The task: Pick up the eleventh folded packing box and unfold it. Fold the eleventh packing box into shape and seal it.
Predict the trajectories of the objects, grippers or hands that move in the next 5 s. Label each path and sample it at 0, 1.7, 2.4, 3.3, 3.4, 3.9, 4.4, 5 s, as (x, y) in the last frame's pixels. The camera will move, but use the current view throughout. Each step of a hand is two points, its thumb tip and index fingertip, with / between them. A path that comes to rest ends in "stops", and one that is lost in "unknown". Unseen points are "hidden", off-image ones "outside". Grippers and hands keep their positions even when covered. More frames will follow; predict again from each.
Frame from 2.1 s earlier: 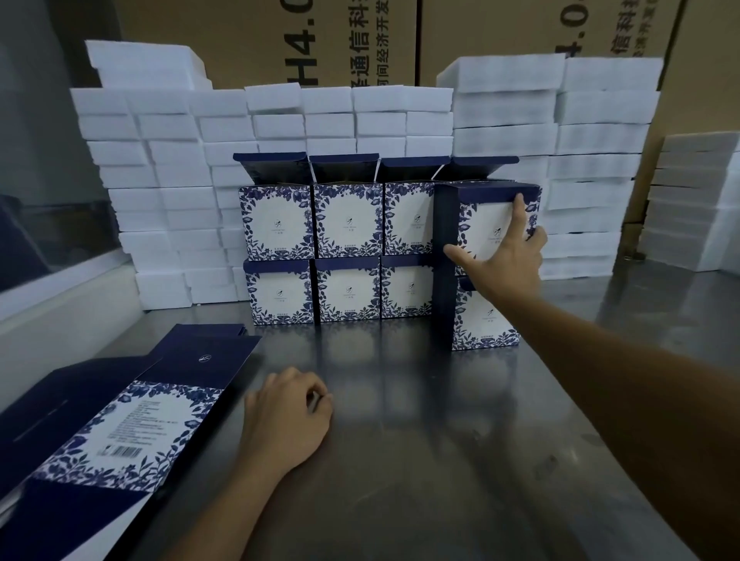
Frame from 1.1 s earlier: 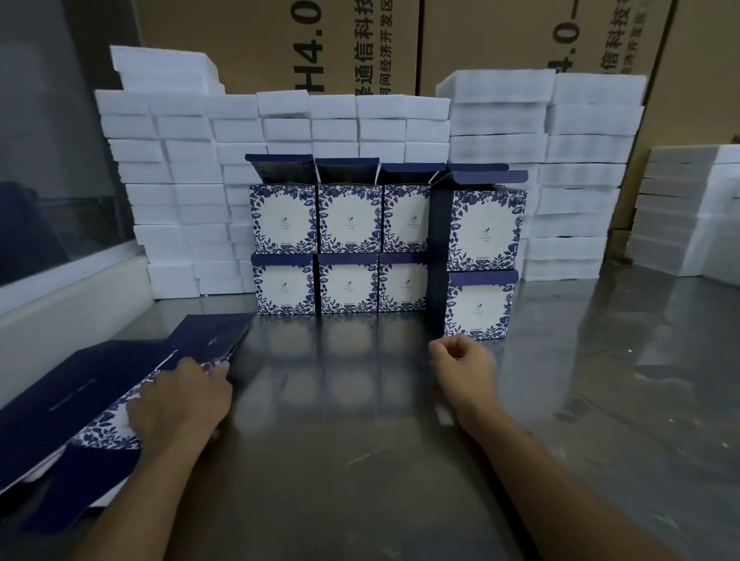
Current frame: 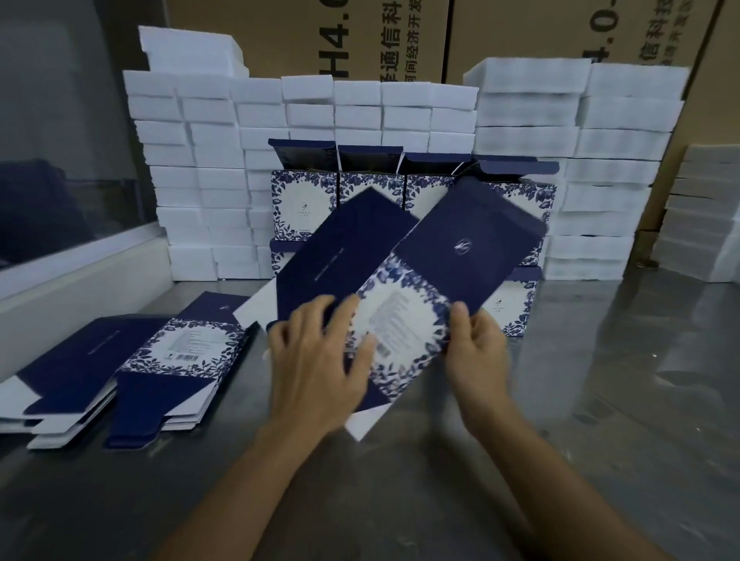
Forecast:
navy and white floral packing box: (382, 289) (363, 332) (366, 305) (381, 314) (392, 315) (391, 308) (384, 300) (391, 307)
left hand: (367, 334)/(351, 299) (324, 290)/(373, 300) (303, 289)/(318, 294) (307, 304)/(341, 320) (329, 304)/(347, 337) (354, 319)/(343, 366) (360, 337)/(366, 361) (369, 335)/(359, 362)
right hand: (455, 303)/(439, 318) (408, 315)/(403, 283) (437, 301)/(405, 317) (415, 326)/(417, 354) (421, 321)/(417, 325) (434, 320)/(451, 345) (381, 349)/(377, 391) (423, 329)/(420, 369)

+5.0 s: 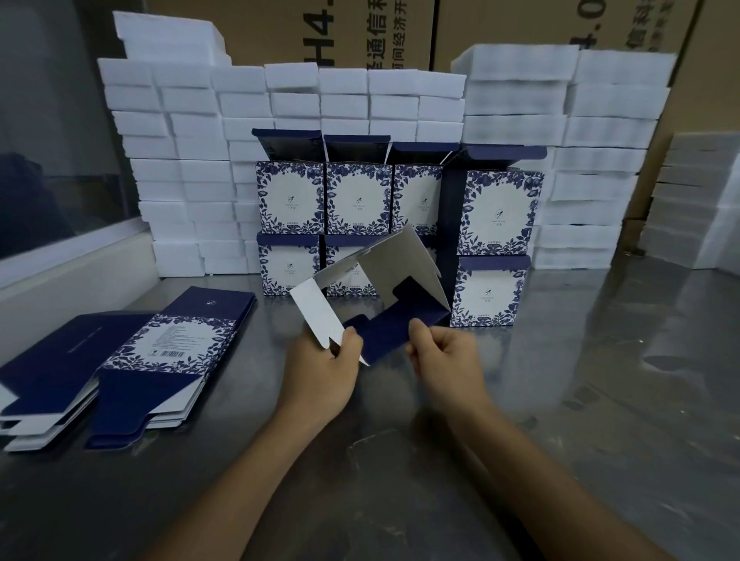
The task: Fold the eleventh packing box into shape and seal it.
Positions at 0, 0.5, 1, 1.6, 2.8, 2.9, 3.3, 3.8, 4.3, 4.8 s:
navy and white floral packing box: (377, 297) (377, 301) (373, 315) (373, 328) (367, 325) (370, 324) (380, 332) stops
left hand: (356, 327)/(347, 354) (347, 335)/(339, 363) (352, 317)/(339, 281) (352, 300)/(342, 319) (346, 304)/(333, 311) (351, 306)/(339, 313) (359, 326)/(340, 342) (345, 321)/(330, 345) (353, 356)/(328, 381) (331, 321)/(337, 325)
right hand: (411, 319)/(408, 359) (433, 316)/(436, 352) (429, 317)/(420, 276) (419, 309)/(421, 303) (387, 346)/(407, 298) (393, 320)/(402, 282) (431, 295)/(421, 314) (416, 301)/(410, 321) (415, 302)/(406, 314) (424, 304)/(404, 301)

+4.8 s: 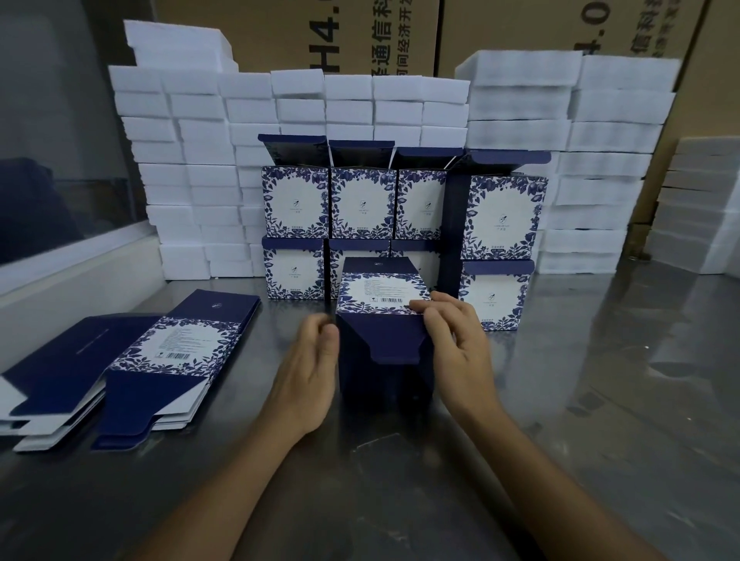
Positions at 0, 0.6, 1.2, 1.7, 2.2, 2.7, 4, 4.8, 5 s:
navy and white floral packing box: (384, 335) (381, 327) (377, 330) (376, 332) (375, 332) (376, 312) (379, 316) (389, 323) (392, 325)
left hand: (335, 325)/(341, 329) (358, 323)/(355, 314) (348, 317)/(346, 311) (364, 357)/(329, 293) (380, 358)/(334, 297) (322, 324)/(328, 328) (377, 370)/(327, 284) (387, 382)/(338, 287) (392, 385)/(344, 286)
right hand: (428, 308)/(408, 306) (378, 328)/(376, 319) (405, 318)/(402, 313) (390, 344)/(414, 290) (386, 334)/(406, 314) (403, 342)/(412, 329) (401, 318)/(396, 362) (430, 324)/(441, 364) (448, 329)/(459, 357)

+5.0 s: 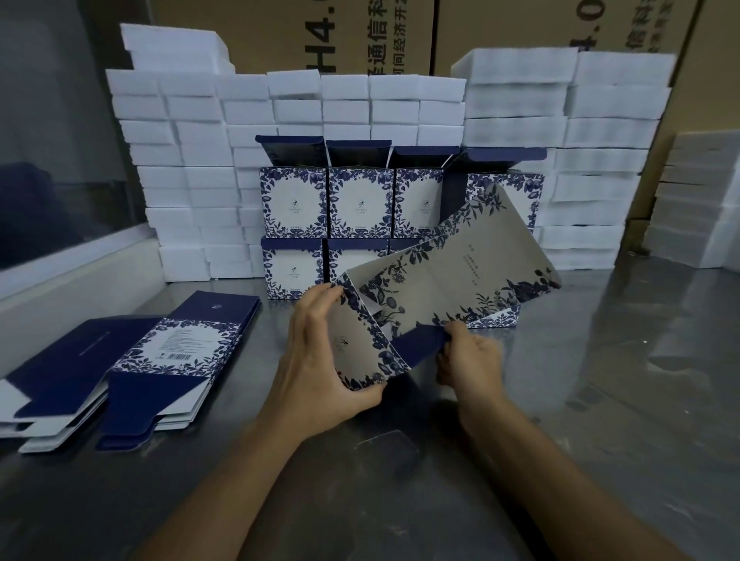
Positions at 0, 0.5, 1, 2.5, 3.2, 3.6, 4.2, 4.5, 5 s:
navy and white floral packing box: (391, 323) (384, 324) (379, 319) (351, 331) (371, 340) (356, 336) (385, 349) (384, 344) (380, 345)
left hand: (392, 382)/(342, 285) (391, 350)/(344, 291) (348, 304)/(351, 312) (273, 299)/(271, 324) (314, 307)/(311, 305) (337, 321)/(314, 297) (349, 312)/(357, 319) (351, 309)/(361, 291) (355, 314)/(361, 300)
right hand: (446, 326)/(457, 354) (428, 298)/(417, 318) (429, 293)/(419, 305) (416, 296)/(405, 323) (422, 314)/(420, 339) (409, 302)/(405, 296) (420, 303)/(404, 293) (414, 306)/(398, 294) (377, 313)/(373, 311)

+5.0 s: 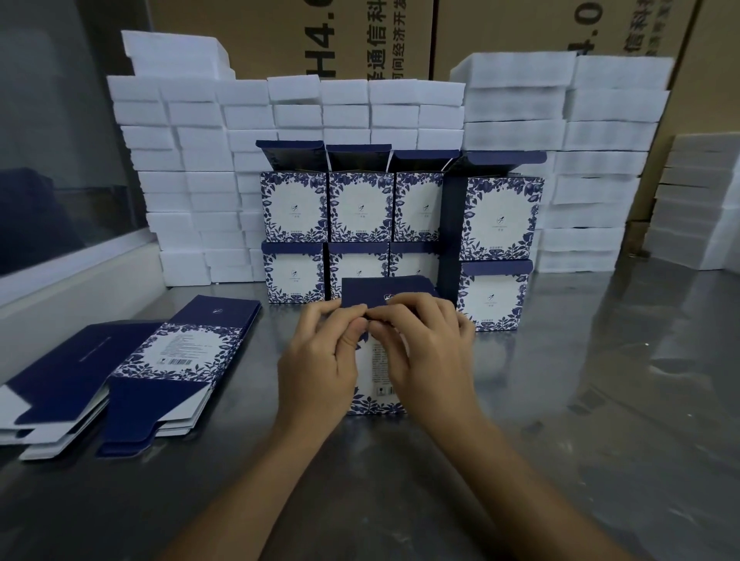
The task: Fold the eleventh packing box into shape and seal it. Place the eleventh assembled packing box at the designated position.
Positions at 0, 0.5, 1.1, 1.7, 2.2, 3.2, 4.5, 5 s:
navy and white floral packing box: (382, 349) (386, 347) (377, 354) (357, 346) (375, 349) (389, 351) (398, 326) (419, 300)
left hand: (356, 318)/(362, 304) (346, 314)/(350, 301) (325, 313)/(329, 288) (312, 320)/(332, 305) (354, 318)/(351, 295) (350, 320)/(364, 307) (367, 355)/(363, 338) (401, 338)/(389, 323)
right hand: (378, 317)/(374, 316) (434, 307)/(416, 307) (398, 330)/(438, 284) (430, 306)/(413, 322) (392, 323)/(416, 278) (405, 317)/(403, 309) (422, 344)/(443, 332) (424, 338)/(445, 313)

